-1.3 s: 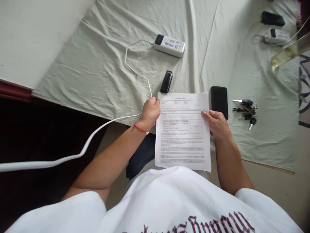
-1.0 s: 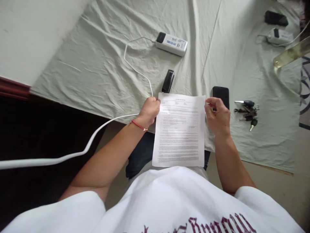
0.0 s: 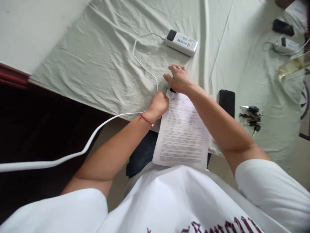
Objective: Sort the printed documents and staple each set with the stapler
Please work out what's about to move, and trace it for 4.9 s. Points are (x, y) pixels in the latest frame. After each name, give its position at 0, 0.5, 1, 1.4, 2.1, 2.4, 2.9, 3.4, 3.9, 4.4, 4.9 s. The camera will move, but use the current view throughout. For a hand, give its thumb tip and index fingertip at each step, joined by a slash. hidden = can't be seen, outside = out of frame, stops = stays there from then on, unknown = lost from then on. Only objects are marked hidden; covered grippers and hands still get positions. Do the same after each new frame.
left hand: (170, 98)/(168, 101) (168, 98)/(169, 103) (170, 105)/(167, 112) (166, 108)/(163, 117) stops
right hand: (163, 75)/(166, 68) (166, 80)/(162, 75) (166, 79)/(161, 78) (175, 74)/(173, 66) (216, 108)/(237, 102) (218, 107)/(236, 101) (215, 108)/(229, 106) (233, 117)/(233, 112) (218, 116)/(218, 109) (240, 113)/(233, 113) (229, 114)/(225, 110)

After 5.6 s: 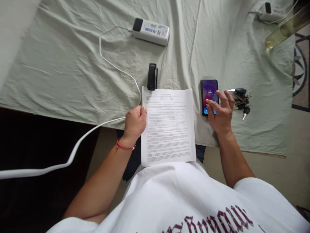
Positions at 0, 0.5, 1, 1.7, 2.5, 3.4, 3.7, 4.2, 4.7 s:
stack of printed documents: (168, 126) (168, 126) (168, 126) (168, 128) (170, 131) (163, 129) (163, 110) (158, 99) (162, 98)
left hand: (145, 108)/(142, 117) (145, 108)/(142, 117) (145, 108)/(142, 117) (144, 110)/(143, 120) (144, 116)/(148, 114) (147, 145)/(155, 141) (135, 147)/(139, 147) (111, 145)/(117, 138) (106, 147)/(114, 138)
right hand: (209, 105)/(205, 101) (209, 104)/(206, 102) (208, 104)/(206, 101) (194, 121)/(195, 112) (190, 130)/(185, 127) (183, 123)/(181, 118) (183, 108)/(181, 105) (176, 95)/(176, 100) (180, 93)/(180, 94)

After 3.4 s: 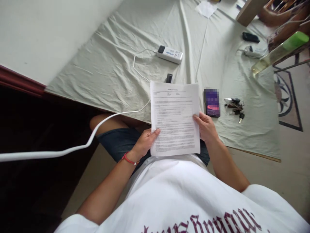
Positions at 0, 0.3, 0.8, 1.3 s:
stack of printed documents: (175, 119) (176, 105) (171, 98) (175, 98)
left hand: (163, 129)/(166, 131) (149, 134)/(150, 138) (124, 135)/(129, 131) (120, 137)/(128, 130)
right hand: (193, 114)/(190, 113) (192, 103)/(190, 103) (186, 96)/(185, 101) (189, 95)/(188, 96)

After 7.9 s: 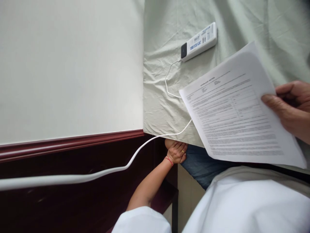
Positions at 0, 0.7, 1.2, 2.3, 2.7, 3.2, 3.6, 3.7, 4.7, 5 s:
stack of printed documents: hidden (235, 113) (240, 114) (238, 117) (238, 117) (239, 117) (238, 124) (233, 125) (229, 121) (232, 115)
left hand: (185, 154)/(188, 146) (184, 152)/(186, 144) (181, 153)/(177, 146) (180, 162)/(181, 161) (189, 168)/(190, 168) (208, 153)/(203, 148) (208, 158)/(211, 159) (199, 156)/(204, 154) (196, 134)/(199, 130) (196, 133)/(198, 129)

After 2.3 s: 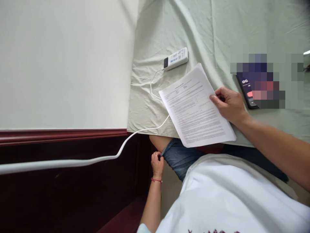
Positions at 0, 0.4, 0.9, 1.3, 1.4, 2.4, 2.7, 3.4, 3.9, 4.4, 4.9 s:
stack of printed documents: (197, 109) (197, 109) (197, 109) (196, 113) (195, 115) (192, 112) (195, 108) (195, 109) (192, 114) stops
left hand: (161, 157)/(162, 156) (168, 161)/(169, 161) (184, 147)/(181, 143) (182, 147)/(185, 149) (173, 144)/(179, 144) (170, 124)/(174, 122) (170, 123)/(173, 121) (169, 123)/(172, 122) (172, 122)/(173, 122) (167, 124)/(170, 123) (166, 124)/(168, 122)

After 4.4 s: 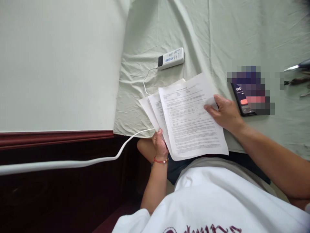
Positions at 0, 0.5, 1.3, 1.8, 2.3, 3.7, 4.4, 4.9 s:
stack of printed documents: (189, 118) (189, 119) (190, 116) (191, 116) (191, 116) (194, 109) (190, 111) (188, 126)
left hand: (160, 128)/(164, 127) (159, 129)/(162, 126) (164, 129)/(165, 126) (165, 129)/(166, 127) (165, 132)/(165, 128) (165, 129)/(165, 125) (167, 128)/(167, 127) (168, 134)/(172, 129)
right hand: (205, 107)/(213, 108) (205, 106)/(211, 109) (209, 102)/(217, 106) (208, 101)/(220, 106) (209, 102)/(221, 106) (221, 92)/(220, 90) (212, 97)/(213, 96) (203, 106)/(208, 111)

